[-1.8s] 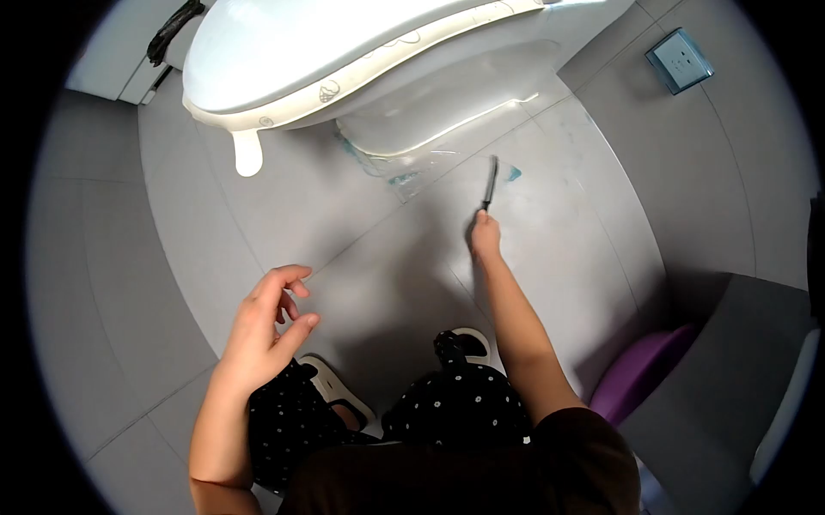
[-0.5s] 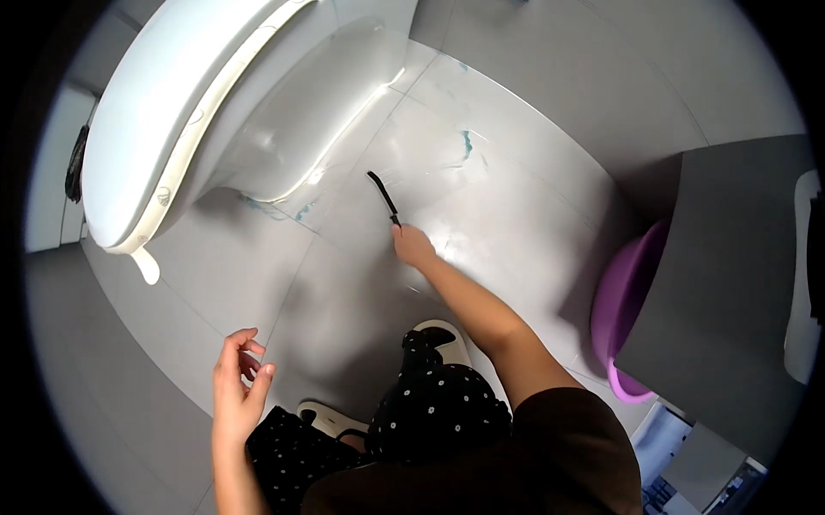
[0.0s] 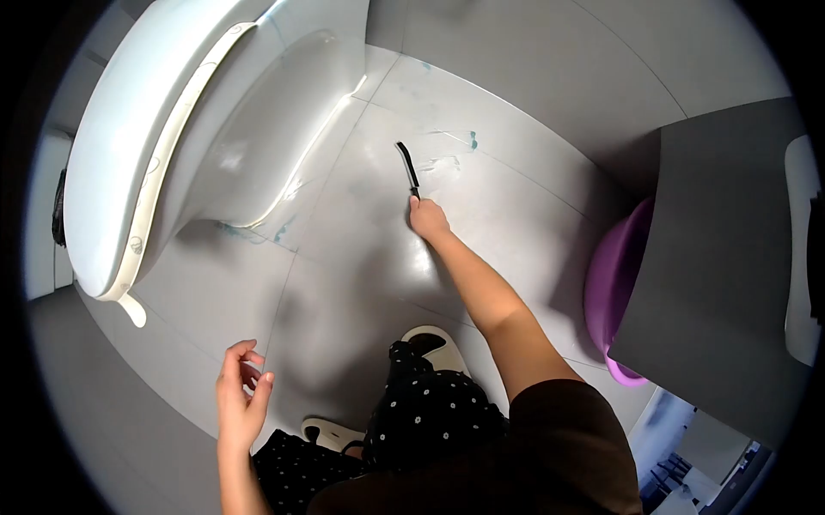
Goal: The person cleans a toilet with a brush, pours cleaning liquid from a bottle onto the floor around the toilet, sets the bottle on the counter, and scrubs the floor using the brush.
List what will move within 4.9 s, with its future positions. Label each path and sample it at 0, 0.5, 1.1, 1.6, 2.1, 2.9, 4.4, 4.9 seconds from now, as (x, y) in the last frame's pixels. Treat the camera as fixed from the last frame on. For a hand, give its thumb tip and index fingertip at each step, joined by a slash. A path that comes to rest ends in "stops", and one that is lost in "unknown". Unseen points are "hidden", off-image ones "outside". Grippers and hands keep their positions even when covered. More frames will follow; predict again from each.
black narrow cleaning brush: (410, 171) (430, 175) (424, 180) (529, 161) (535, 172) (549, 211) (539, 261) (433, 177)
left hand: (268, 374)/(254, 342) (281, 353)/(272, 324) (275, 347)/(268, 316) (275, 348)/(271, 320) (274, 347)/(268, 318) (306, 340)/(302, 311) (303, 345)/(301, 312) (294, 352)/(288, 322)
right hand: (417, 191)/(421, 207) (430, 197)/(429, 213) (426, 201)/(427, 211) (536, 181)/(531, 188) (546, 204)/(545, 207) (538, 230)/(535, 231) (518, 274)/(510, 277) (434, 207)/(433, 209)

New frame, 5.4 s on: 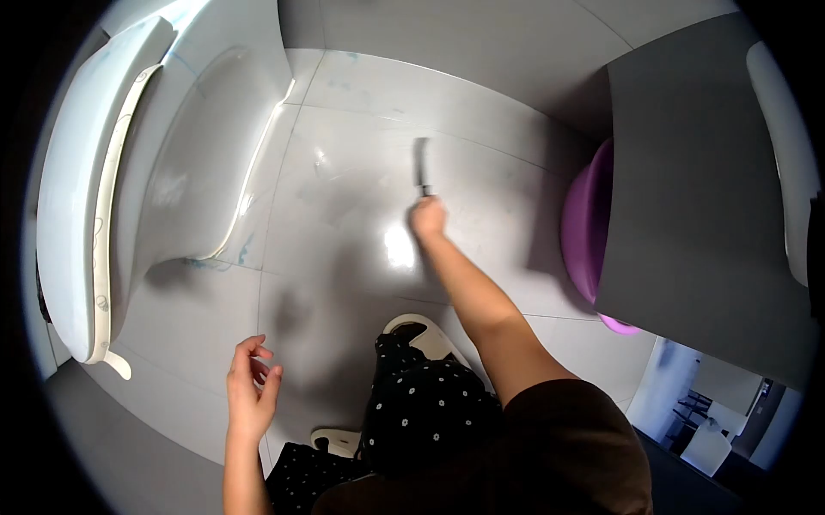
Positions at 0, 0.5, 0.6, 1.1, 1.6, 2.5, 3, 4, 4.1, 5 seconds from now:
black narrow cleaning brush: (421, 169) (507, 203) (454, 187) (503, 225) (513, 223) (474, 225) (477, 224) (447, 254) (447, 247) (462, 255)
left hand: (274, 367)/(262, 337) (280, 359)/(270, 328) (285, 353)/(276, 323) (280, 360)/(269, 330) (274, 373)/(262, 343) (276, 383)/(263, 356) (279, 380)/(269, 351) (278, 376)/(266, 347) (280, 374)/(268, 345) (288, 374)/(276, 343)
right hand: (425, 196)/(424, 199) (496, 222)/(493, 228) (453, 217)/(452, 220) (494, 247)/(492, 254) (516, 246)/(514, 254) (483, 250)/(485, 252) (486, 249)/(488, 254) (472, 223)/(474, 218) (477, 226)/(479, 220) (480, 279)/(486, 281)

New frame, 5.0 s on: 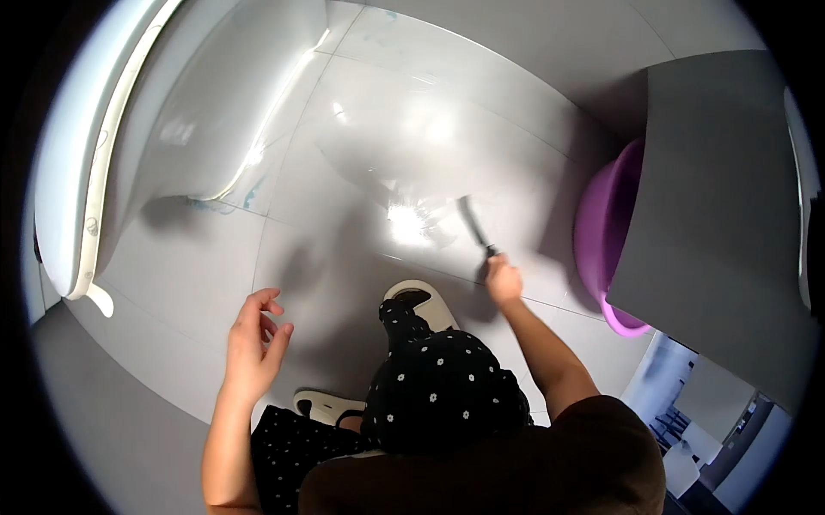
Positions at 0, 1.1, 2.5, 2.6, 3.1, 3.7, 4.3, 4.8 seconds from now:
black narrow cleaning brush: (476, 228) (519, 218) (466, 163) (470, 152) (458, 79) (514, 90) (481, 77) (490, 87)
left hand: (285, 325)/(276, 289) (310, 301)/(303, 265) (326, 275)/(325, 239) (334, 269)/(332, 231) (350, 224)/(347, 187) (329, 224)/(322, 192) (286, 271)/(276, 239) (285, 269)/(275, 237)
right hand: (491, 255)/(497, 259) (516, 240)/(511, 251) (481, 191)/(477, 201) (486, 178)/(481, 187) (467, 103)/(463, 110) (511, 107)/(508, 114) (480, 94)/(475, 105) (492, 104)/(488, 117)

